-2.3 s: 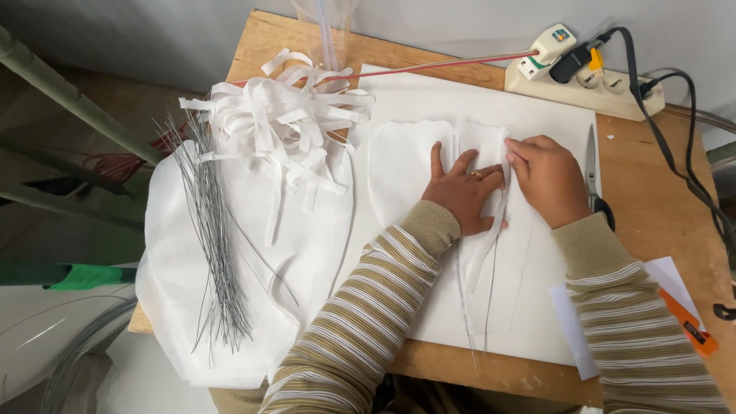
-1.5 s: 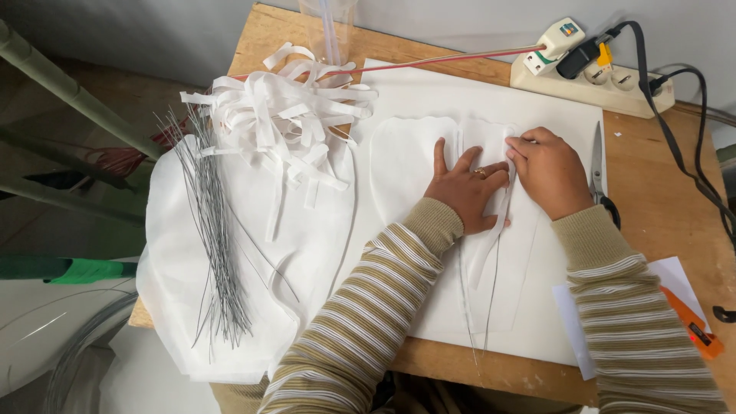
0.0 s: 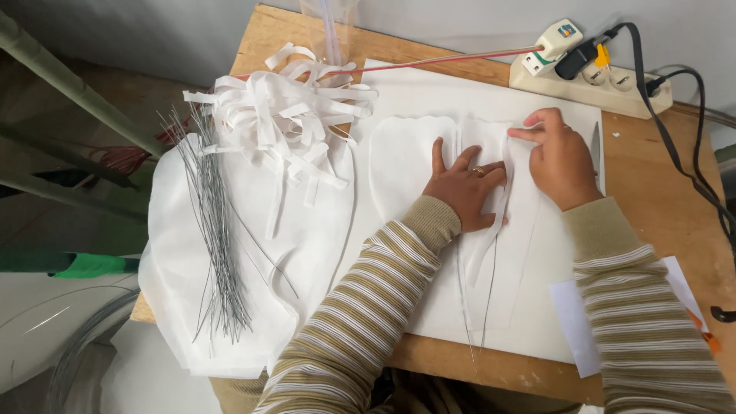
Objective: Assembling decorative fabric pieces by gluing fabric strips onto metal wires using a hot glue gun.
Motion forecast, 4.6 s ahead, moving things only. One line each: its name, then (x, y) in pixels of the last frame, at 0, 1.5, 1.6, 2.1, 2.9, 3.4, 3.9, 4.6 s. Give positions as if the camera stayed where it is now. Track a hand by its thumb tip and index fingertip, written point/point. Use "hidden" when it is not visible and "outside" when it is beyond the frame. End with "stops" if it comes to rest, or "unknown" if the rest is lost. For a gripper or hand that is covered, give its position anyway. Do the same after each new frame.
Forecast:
white fabric strip: (500, 212) (501, 210) (501, 210) (498, 212) (527, 211) (508, 218) (504, 216) (500, 216)
left hand: (489, 218)/(500, 186) (489, 218)/(502, 186) (488, 218)/(500, 186) (491, 212)/(501, 181) (497, 215)/(500, 185) (474, 182)/(488, 161) (482, 153)/(500, 138) (494, 131)/(507, 129)
right hand: (546, 149)/(529, 128) (539, 152)/(501, 138) (547, 151)/(510, 130) (504, 208)/(525, 189) (517, 219)/(534, 194) (509, 270)/(505, 249) stops

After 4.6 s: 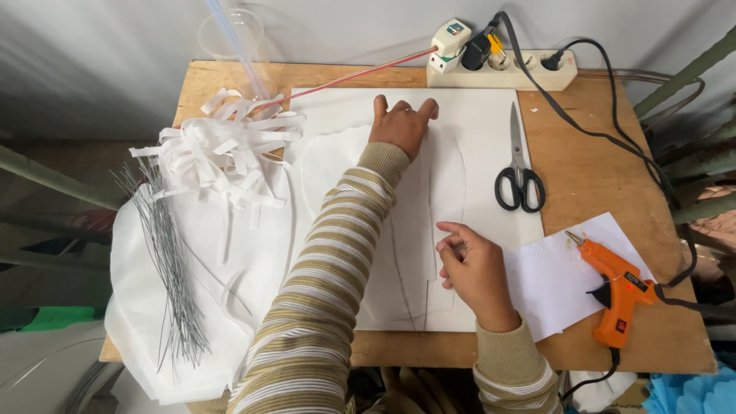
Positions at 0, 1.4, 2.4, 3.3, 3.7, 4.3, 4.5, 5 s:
white fabric strip: (431, 202) (432, 192) (431, 178) (432, 175) (430, 177) (429, 169) stops
thin metal wire: (434, 233) (434, 233) (442, 233) (439, 216) (462, 255) (451, 224) (453, 221) (459, 214)
left hand: (416, 127)/(427, 123) (422, 144)/(431, 140) (419, 131)/(423, 128) stops
right hand: (444, 247)/(440, 228) (436, 315)/(453, 310) (437, 168)/(441, 167) (436, 167)/(432, 161) (442, 183)/(441, 178) (437, 155)/(438, 163) stops

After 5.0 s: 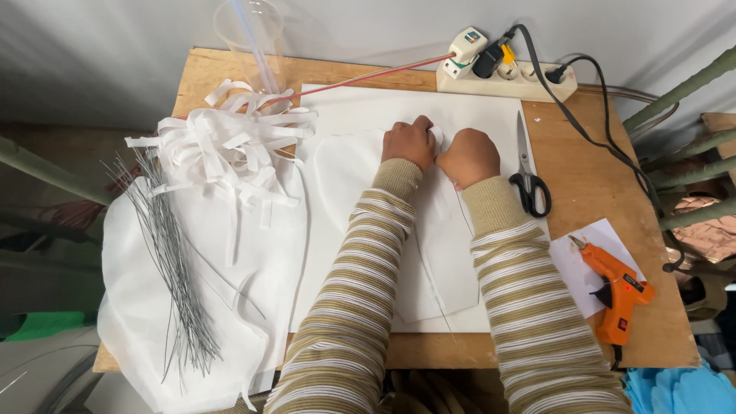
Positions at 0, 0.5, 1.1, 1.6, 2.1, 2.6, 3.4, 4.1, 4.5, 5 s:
orange hot glue gun: (618, 282) (618, 282) (618, 282) (618, 282) (618, 282) (623, 281) (591, 271) (513, 146) (500, 146) (497, 144)
white fabric strip: (437, 175) (436, 176) (437, 174) (436, 174) (434, 176) (437, 173) (420, 137) (421, 115) stops
thin metal wire: (466, 219) (450, 218) (451, 241) (454, 240) stops
left hand: (429, 133)/(428, 130) (429, 132)/(428, 130) (428, 133)/(428, 130) (428, 134)/(428, 130) (429, 142)/(431, 136) (426, 151)/(445, 138) (421, 117)/(433, 116) (415, 121)/(431, 110) (412, 114)/(429, 106) (415, 111)/(432, 107)
right hand: (448, 155)/(451, 168) (450, 146)/(449, 160) (447, 153)/(444, 167) (450, 166)/(449, 173) (591, 289)/(607, 300) (614, 305)/(625, 311) (581, 307)/(564, 295) (507, 179)/(500, 157) (492, 178)/(489, 159) (490, 175)/(488, 155)

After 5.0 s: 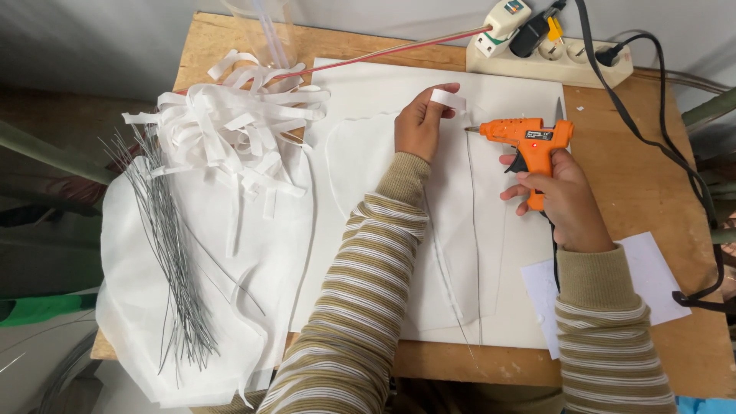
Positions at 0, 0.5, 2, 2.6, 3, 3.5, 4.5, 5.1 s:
orange hot glue gun: (531, 139) (532, 141) (517, 135) (525, 146) (525, 143) (525, 144) (523, 141) (524, 148)
right hand: (520, 174)/(519, 151) (524, 179)/(523, 149) (514, 173)/(513, 137) (520, 182)/(521, 153) (524, 159)/(514, 173) (522, 162)/(516, 170) (521, 158)/(517, 172) (523, 166)/(522, 189)

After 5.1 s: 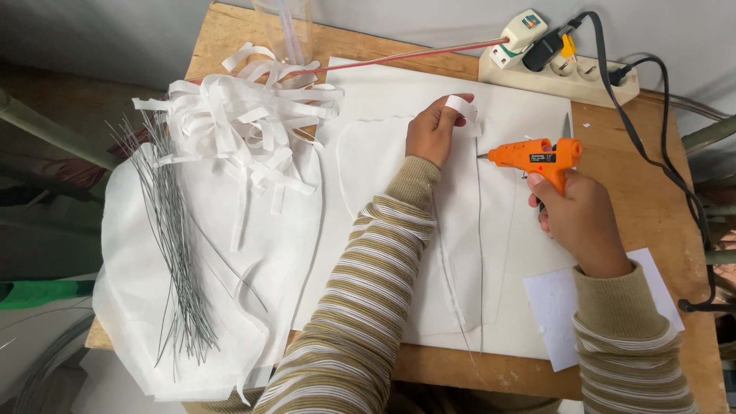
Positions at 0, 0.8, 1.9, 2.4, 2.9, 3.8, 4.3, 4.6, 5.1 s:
orange hot glue gun: (541, 159) (539, 160) (539, 163) (569, 196) (639, 305) stops
white fabric strip: (461, 105) (460, 105) (459, 105) (458, 109) (465, 121) (501, 179) (488, 203) stops
left hand: (449, 108)/(471, 101) (449, 109)/(471, 101) (447, 107)/(470, 102) (448, 117)/(474, 102) (454, 127)/(481, 107) (485, 144)/(492, 99) (459, 146)/(470, 138) (463, 144)/(469, 141) (467, 150)/(470, 144)
right hand: (535, 176)/(532, 198) (534, 179)/(533, 203) (533, 182)/(537, 209) (562, 217)/(557, 228) (639, 316)/(644, 369) (502, 180)/(524, 158) (487, 232)/(490, 209) (486, 248)/(486, 222) (482, 251)/(480, 232)

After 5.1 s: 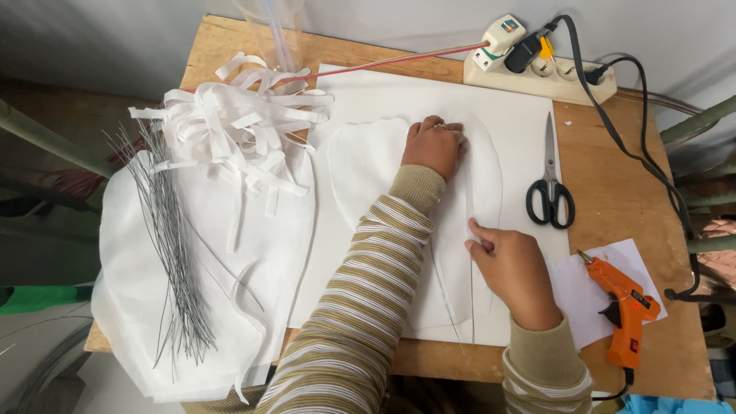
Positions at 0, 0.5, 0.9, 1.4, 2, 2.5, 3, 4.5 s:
left hand: (458, 150)/(460, 145) (464, 164)/(462, 126) (465, 169)/(464, 128) (468, 174)/(466, 126) (471, 184)/(468, 105) (472, 186)/(463, 105) (474, 195)/(462, 107) (460, 195)/(485, 197)
right hand: (475, 247)/(472, 228) (510, 185)/(487, 167) (487, 170)/(467, 154) (488, 183)/(465, 170) (466, 176)/(471, 135) (472, 179)/(469, 148) (505, 172)/(484, 144) (501, 250)/(501, 248)

